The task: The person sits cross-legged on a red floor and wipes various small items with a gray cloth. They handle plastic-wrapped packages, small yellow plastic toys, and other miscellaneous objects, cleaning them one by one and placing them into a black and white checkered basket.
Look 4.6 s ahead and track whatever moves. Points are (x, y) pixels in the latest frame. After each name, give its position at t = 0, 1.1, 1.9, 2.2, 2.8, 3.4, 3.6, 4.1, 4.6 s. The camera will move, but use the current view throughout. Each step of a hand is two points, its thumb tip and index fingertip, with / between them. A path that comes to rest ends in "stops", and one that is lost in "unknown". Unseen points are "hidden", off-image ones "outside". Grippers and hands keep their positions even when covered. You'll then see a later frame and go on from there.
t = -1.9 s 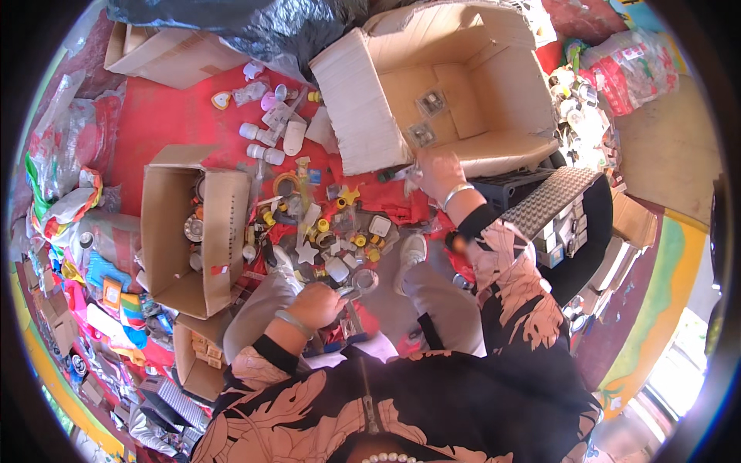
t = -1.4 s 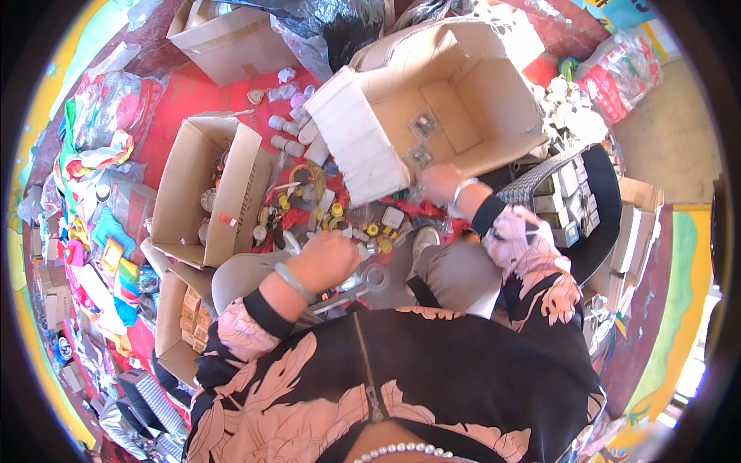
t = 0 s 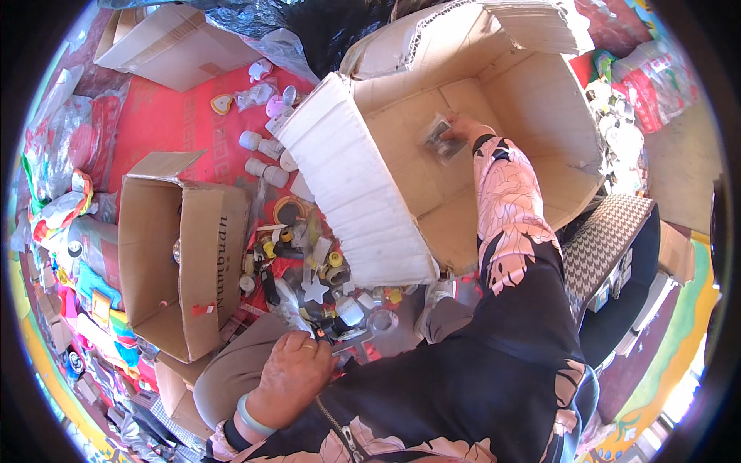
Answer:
large open cardboard box: (446, 145) (446, 145) (446, 145) (446, 145) (446, 145) (486, 119) (497, 96) (508, 81) (508, 117)
plastic-wrapped white wall switch: (441, 134) (432, 144) (349, 385) (322, 421) (330, 413) (320, 413) (325, 408) (328, 408) (291, 378)
plastic-wrapped white wall switch: (446, 146) (433, 153) (358, 359) (326, 401) (326, 392) (319, 392) (323, 387) (326, 386) (285, 358)
left hand: (330, 363)/(321, 353) (336, 368)/(328, 360) (286, 413)/(361, 396) (262, 454)/(309, 425) (283, 435)/(320, 414) (288, 437)/(315, 397) (285, 428)/(311, 393) (290, 423)/(314, 388) (269, 405)/(272, 368)
right hand: (444, 139)/(442, 125) (427, 147)/(434, 132) (381, 427)/(346, 443) (365, 457)/outside (475, 332)/(510, 284) (484, 176)/(481, 171) (513, 153)/(502, 152) (531, 130)/(524, 131) (535, 159)/(539, 148)

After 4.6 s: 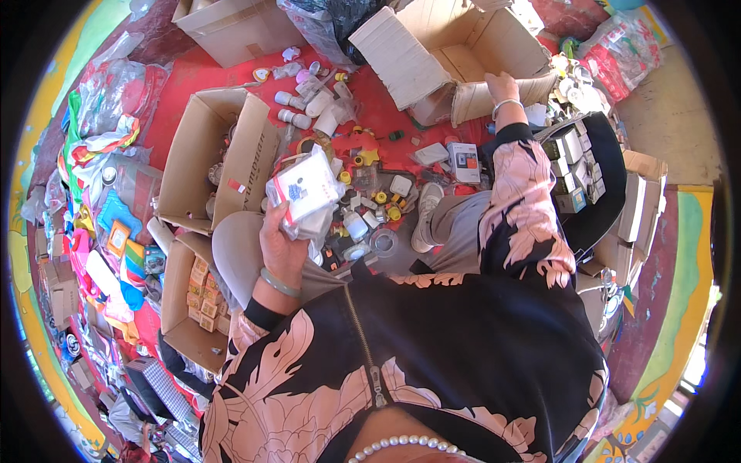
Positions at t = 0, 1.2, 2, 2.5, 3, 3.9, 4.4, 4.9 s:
plastic-wrapped white wall switch: (307, 199) (310, 212) (233, 151) (235, 158) (238, 143) (259, 119) (260, 105) (272, 124)
plastic-wrapped white wall switch: (304, 186) (442, 185) (387, 175) (385, 176) (379, 181) hidden hidden hidden
left hand: (286, 205)/(294, 182) (296, 218)/(304, 197) (219, 160)/(220, 147) (223, 160)/(230, 143) (229, 150)/(230, 136) (247, 119)/(254, 114) (251, 108)/(256, 102) (265, 125)/(269, 115)
right hand: (479, 81)/(483, 77) (460, 195)/(459, 178) (395, 170)/(393, 168) (395, 181)/(395, 182) (379, 150)/(376, 141) (571, 404)/(578, 399) (531, 426)/(536, 422) (537, 379)/(538, 378)

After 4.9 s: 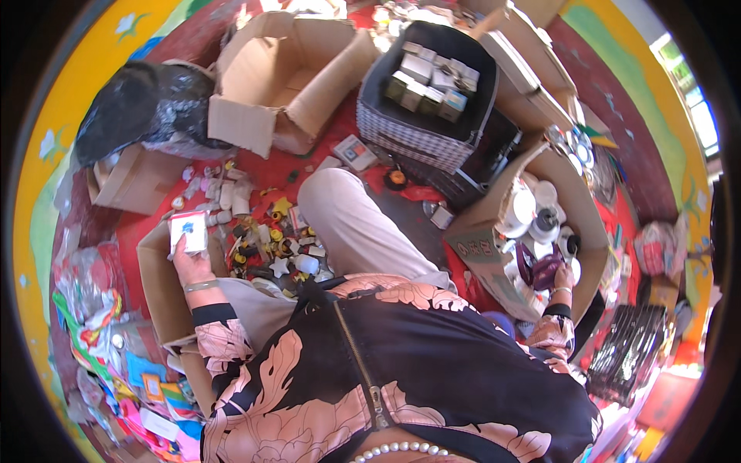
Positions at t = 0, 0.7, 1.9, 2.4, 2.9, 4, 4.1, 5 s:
plastic-wrapped white wall switch: (189, 231) (277, 259) (267, 255) (256, 256) (230, 248) (222, 287) (215, 293) (226, 293)
gray cloth: (221, 368) (221, 368) (231, 358) (201, 384) (207, 308) (247, 334) (245, 336) (198, 314)
left hand: (184, 235)/(184, 227) (270, 260)/(272, 240) (238, 366)/(234, 369) (171, 382)/(178, 383) (221, 302)/(219, 292) (207, 315)/(226, 284) (198, 316)/(215, 285) (243, 293)/(217, 266)
right hand: (563, 263)/(565, 262) (348, 189)/(335, 171) (269, 237)/(263, 243) (257, 241)/(256, 249) (237, 244)/(235, 262) (266, 273)/(257, 252) (270, 265)/(262, 260) (232, 317)/(201, 301)

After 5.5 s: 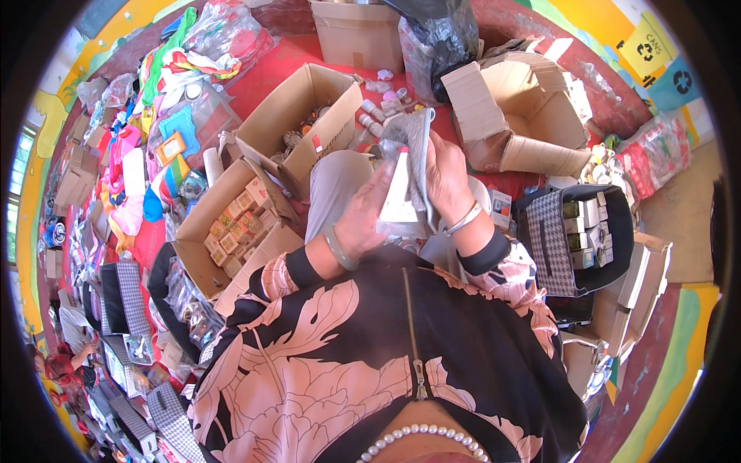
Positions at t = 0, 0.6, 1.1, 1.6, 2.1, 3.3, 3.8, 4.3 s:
plastic-wrapped white wall switch: (397, 188) (379, 167) (403, 207) (384, 162) (407, 170) (403, 174) (411, 176) (387, 183)
gray cloth: (415, 150) (421, 173) (424, 163) (454, 168) (445, 168) (449, 163) (458, 160) (474, 160)
left hand: (411, 217)/(399, 157) (399, 199)/(402, 161) (414, 198)/(421, 167) (390, 182)/(381, 141) (363, 148)/(393, 141) (404, 189)/(404, 164) (403, 188)/(402, 161) (376, 191)/(378, 167)
right hand: (419, 138)/(414, 138) (406, 199)/(418, 159) (408, 178)/(407, 156) (464, 140)/(438, 128) (438, 152)/(432, 150) (449, 147)/(446, 138) (477, 141)/(470, 135) (470, 127)/(459, 121)

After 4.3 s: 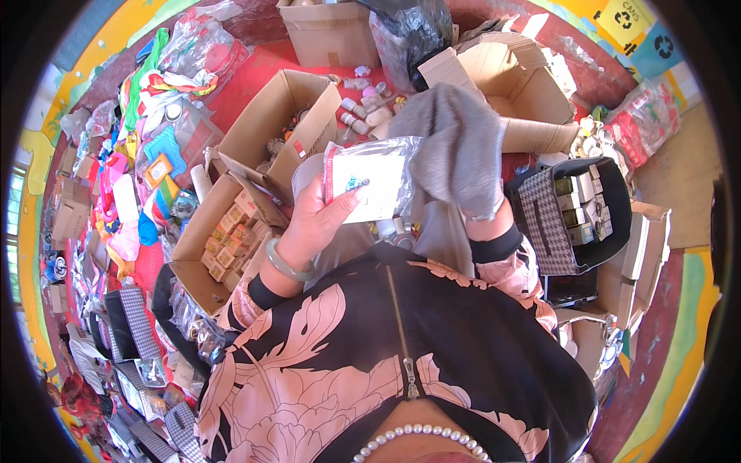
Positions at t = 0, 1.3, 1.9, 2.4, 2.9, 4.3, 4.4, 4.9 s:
plastic-wrapped white wall switch: (368, 182) (358, 159) (370, 163) (328, 157) hidden (377, 195) (382, 193) (408, 184)
gray cloth: (455, 148) (407, 166) (424, 154) (503, 151) (394, 181) (415, 188) (413, 186) (458, 171)
left hand: (357, 191)/(357, 166) (356, 175)/(350, 149) (373, 179)/(368, 153) (316, 172)/(308, 145) (385, 212)/(379, 182) (387, 207)/(382, 182) (388, 208)/(387, 179) (403, 201)/(407, 177)
right hand: (446, 114)/(435, 109) (400, 150)/(400, 130) (418, 135)/(416, 125) (527, 127)/(512, 117) (376, 197)/(379, 150) (406, 183)/(401, 155) (388, 193)/(389, 169) (456, 146)/(448, 145)

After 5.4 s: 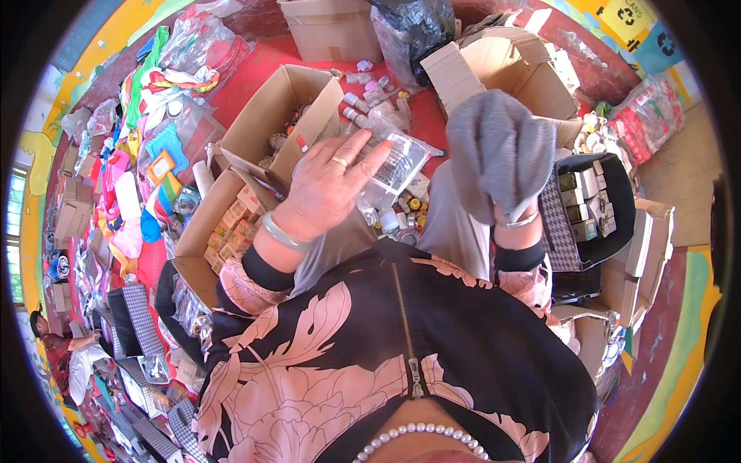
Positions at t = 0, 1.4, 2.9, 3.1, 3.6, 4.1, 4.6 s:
plastic-wrapped white wall switch: (394, 160) hidden (383, 205) (387, 182) (383, 142) (394, 171) (395, 201)
gray cloth: (500, 150) (410, 151) (414, 167) (447, 154) (419, 147) (448, 149) (416, 165)
left hand: (360, 174)/(385, 144) (395, 200)/(410, 171) (377, 208)/(394, 168) (365, 193)/(376, 152) (393, 173)/(382, 131) (362, 154)/(378, 141) (387, 182)/(400, 166)
right hand: (499, 129)/(479, 122) (387, 189)/(387, 149) (411, 143)/(405, 137) (464, 126)/(444, 125) (408, 148)/(412, 127) (446, 145)/(436, 132) (409, 162)/(402, 146)

